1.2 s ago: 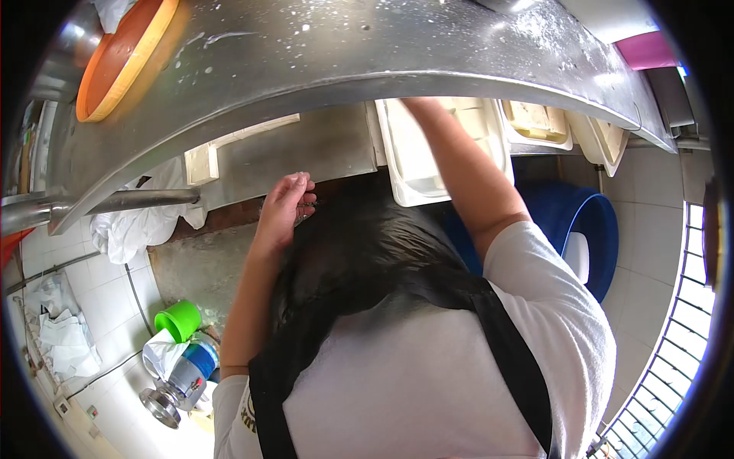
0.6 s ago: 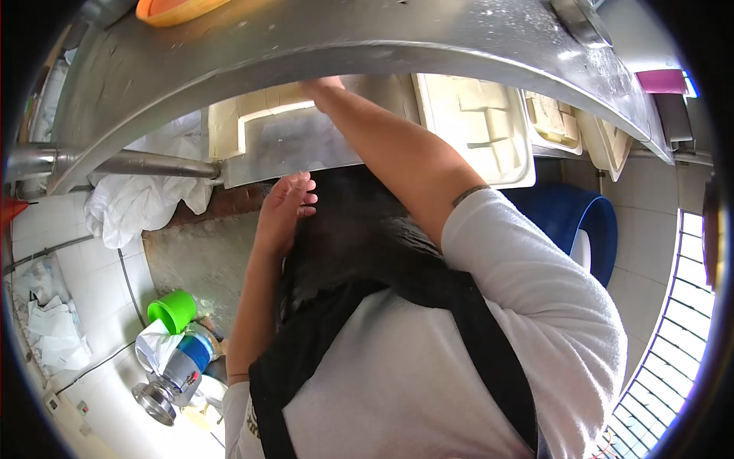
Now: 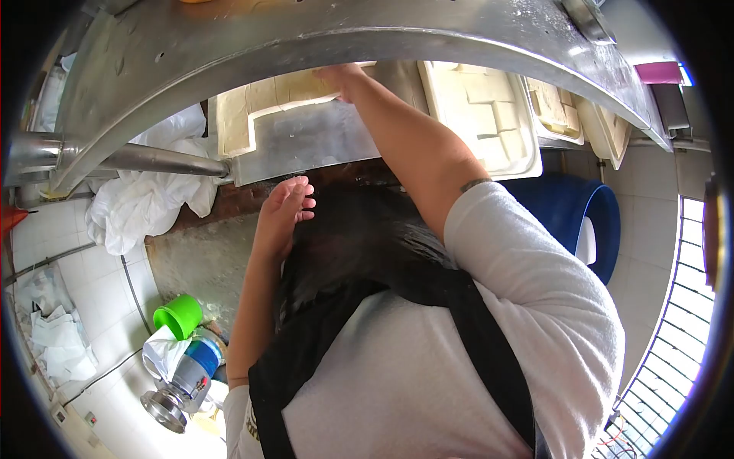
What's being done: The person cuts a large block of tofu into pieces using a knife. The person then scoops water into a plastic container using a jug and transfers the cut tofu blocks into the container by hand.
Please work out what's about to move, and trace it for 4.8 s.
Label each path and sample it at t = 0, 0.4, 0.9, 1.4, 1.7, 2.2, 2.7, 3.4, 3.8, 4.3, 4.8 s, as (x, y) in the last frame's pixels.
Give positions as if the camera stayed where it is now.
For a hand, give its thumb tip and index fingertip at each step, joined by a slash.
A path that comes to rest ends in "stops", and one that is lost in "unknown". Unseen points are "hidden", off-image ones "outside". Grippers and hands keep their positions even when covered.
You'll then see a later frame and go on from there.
pale tofu block: (312, 86) (339, 90) hidden hidden hidden hidden hidden hidden hidden hidden hidden
pale tofu block: hidden hidden hidden hidden hidden hidden (361, 74) (466, 82) (439, 79) hidden hidden
left hand: (300, 185)/(308, 181) (311, 180)/(318, 177) (350, 164)/(356, 163) (369, 166)/(371, 166) (353, 173)/(358, 173) (295, 214)/(301, 208) (280, 208)/(286, 201) (346, 173)/(351, 171) (363, 175)/(365, 172) (340, 177)/(344, 174) (273, 186)/(281, 183)
right hand: (311, 74)/(327, 74) (342, 74)/(348, 73) (505, 48)/(495, 49) (492, 53)/(501, 51) (449, 28)/(466, 9) (343, 58)/(350, 38) (350, 69)/(355, 42) (473, 67)/(465, 69) (446, 74)/(453, 74) (423, 79)/(424, 78) (272, 81)/(304, 72)

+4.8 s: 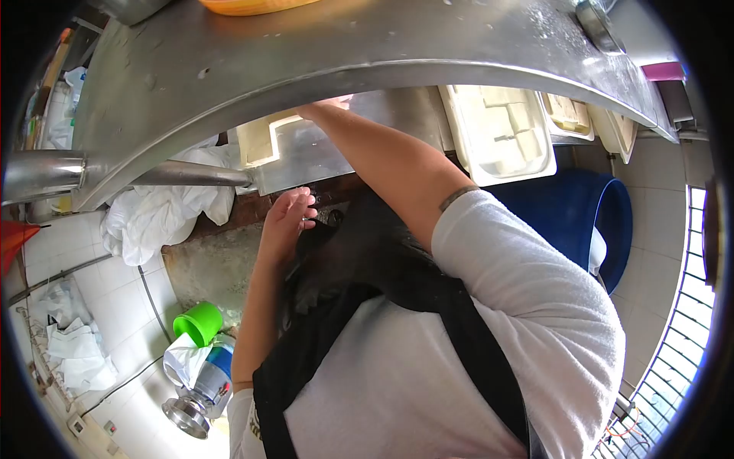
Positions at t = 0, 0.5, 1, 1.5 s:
pale tofu block: (291, 116) (312, 113) (341, 110) (498, 93)
left hand: (303, 196)/(310, 193) (291, 193)/(299, 190) (304, 188)/(311, 185) (350, 182)/(355, 180)
right hand: (291, 91)/(322, 80) (301, 82)/(313, 77) (339, 84)/(340, 82) (516, 79)/(509, 83)

